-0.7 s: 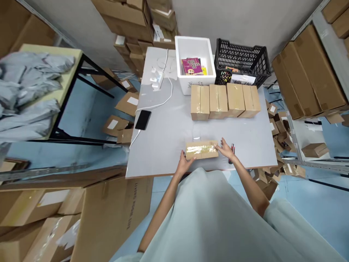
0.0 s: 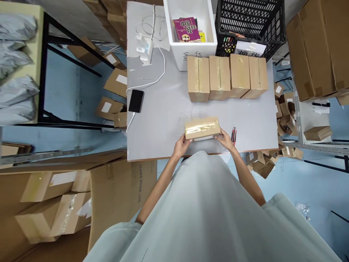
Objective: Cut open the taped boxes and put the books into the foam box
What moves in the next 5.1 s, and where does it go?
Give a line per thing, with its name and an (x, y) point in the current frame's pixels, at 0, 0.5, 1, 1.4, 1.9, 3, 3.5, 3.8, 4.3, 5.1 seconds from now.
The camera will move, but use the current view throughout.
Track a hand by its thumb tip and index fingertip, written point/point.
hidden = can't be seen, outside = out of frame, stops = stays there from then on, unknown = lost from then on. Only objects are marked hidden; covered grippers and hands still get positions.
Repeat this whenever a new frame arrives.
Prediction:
small taped cardboard box: (202, 129) (201, 128) (200, 129) (201, 129) (200, 134) (201, 132) (203, 130) (205, 130) (212, 129) (209, 132)
left hand: (191, 139)/(188, 132) (186, 130)/(187, 128) (192, 143)/(188, 136) (187, 140)/(186, 136) (186, 136)/(184, 134) (188, 131)/(186, 130) (186, 131)/(188, 129) (192, 133)/(187, 126) (204, 133)/(200, 126) (200, 139)/(202, 134)
right hand: (214, 135)/(216, 126) (215, 128)/(214, 129) (211, 142)/(213, 133) (214, 136)/(216, 129) (215, 134)/(214, 134) (214, 127)/(214, 130) (217, 126)/(216, 128) (220, 125)/(219, 127) (223, 132)/(223, 128) (208, 138)/(216, 127)

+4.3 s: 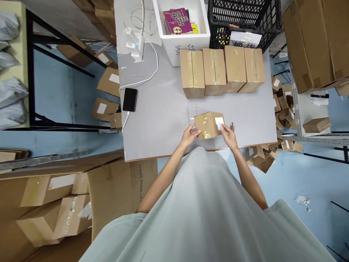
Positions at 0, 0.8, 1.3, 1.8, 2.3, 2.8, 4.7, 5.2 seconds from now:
small taped cardboard box: (209, 125) (206, 128) (214, 128) (197, 128) (195, 132) (200, 131) stops
left hand: (201, 130)/(197, 122) (196, 135)/(199, 131) (202, 134)/(200, 132) (184, 136)/(181, 131) (180, 138)/(180, 134) (187, 131)/(186, 132) unknown
right hand: (220, 128)/(220, 124) (205, 134)/(213, 123) (221, 129)/(228, 121) (213, 129)/(212, 124) (206, 134)/(210, 129) (215, 131)/(216, 128) (215, 133)/(217, 131) (229, 132)/(234, 131)

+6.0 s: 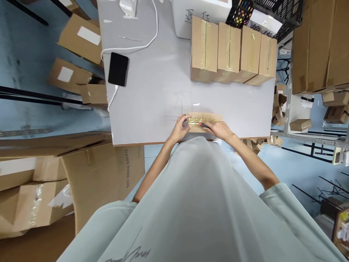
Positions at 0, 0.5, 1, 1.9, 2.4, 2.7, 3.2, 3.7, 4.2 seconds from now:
red and black utility knife: (206, 126) (198, 125) (199, 125) (223, 123) (227, 122) (226, 123) (231, 124) (228, 125) (225, 125)
left hand: (191, 126)/(191, 117) (192, 127)/(192, 118) (192, 127)/(193, 118) (191, 125)/(187, 117) (191, 125)/(185, 117) (192, 125)/(185, 116) (191, 124)/(186, 116) (208, 122)/(212, 111) (210, 122)/(211, 114)
right hand: (205, 128)/(203, 123) (200, 127)/(198, 122) (201, 126)/(199, 123) (219, 127)/(219, 125) (228, 123)/(224, 122) (228, 125)/(224, 123) (230, 125)/(227, 125) (227, 127)/(224, 120) (223, 126)/(221, 120)

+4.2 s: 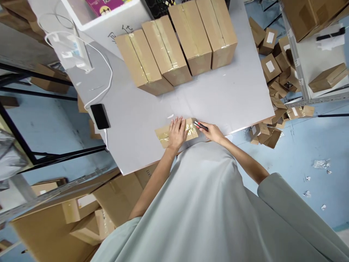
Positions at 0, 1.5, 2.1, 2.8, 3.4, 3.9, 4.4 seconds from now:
small taped cardboard box: (177, 132) (178, 134) (178, 131) (178, 133) (183, 130) (184, 130) (176, 130)
red and black utility knife: (202, 127) (205, 133) (207, 131) (205, 132) (211, 132) (200, 116) (182, 112)
left hand: (187, 129)/(186, 119) (188, 133)/(192, 123) (190, 134)/(190, 129) (191, 141)/(188, 133) (180, 132)/(174, 125) (171, 139)/(174, 142) (183, 136)/(185, 134)
right hand: (199, 129)/(197, 122) (204, 136)/(199, 133) (206, 134)/(203, 128) (204, 135)/(199, 130) (207, 133)/(207, 134) (192, 111)/(194, 114) (174, 110)/(177, 112)

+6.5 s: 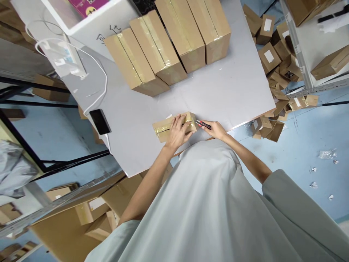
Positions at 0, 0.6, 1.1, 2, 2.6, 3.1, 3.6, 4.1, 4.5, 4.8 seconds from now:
small taped cardboard box: (174, 127) (174, 127) (175, 127) (176, 128) (173, 115) (183, 116) (182, 118) (184, 119) (185, 123) (184, 124)
red and black utility knife: (204, 125) (203, 123) (202, 125) (221, 116) (221, 118) (221, 118) (221, 118) (221, 116) (212, 111) (178, 126)
left hand: (194, 132)/(191, 124) (193, 133)/(191, 123) (193, 133)/(191, 124) (160, 131)/(153, 128) (165, 129)/(165, 125) (174, 127)/(175, 126) (178, 133)/(174, 127) (167, 129)/(159, 122) (178, 130)/(168, 116) (179, 130)/(168, 117)
right hand: (203, 127)/(197, 121) (202, 126)/(197, 121) (201, 128)/(197, 122) (223, 115)/(222, 113) (196, 117)/(193, 112) (200, 115)/(202, 115) (203, 122)/(200, 118) (223, 119)/(225, 113) (216, 114)/(216, 109) (192, 123)/(190, 120)

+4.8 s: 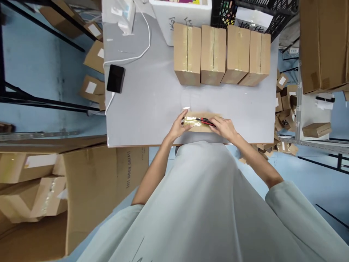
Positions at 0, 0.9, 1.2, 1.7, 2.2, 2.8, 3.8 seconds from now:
small taped cardboard box: (201, 122) (201, 121) (200, 122) (203, 122) (204, 119) (192, 125) (191, 125)
red and black utility knife: (207, 122) (192, 119) (201, 121) (231, 124) (234, 126) (219, 132) (222, 132)
left hand: (193, 125)/(188, 110) (193, 125)/(189, 110) (194, 125)/(188, 110) (194, 125)/(188, 111) (210, 124)/(214, 111) (198, 126)/(203, 118) (197, 126)/(201, 118)
right hand: (211, 125)/(208, 122) (197, 123)/(195, 123) (204, 123)/(201, 124) (236, 127)/(230, 128) (221, 126)/(225, 127) (205, 131)/(209, 129) (211, 135)/(213, 127)

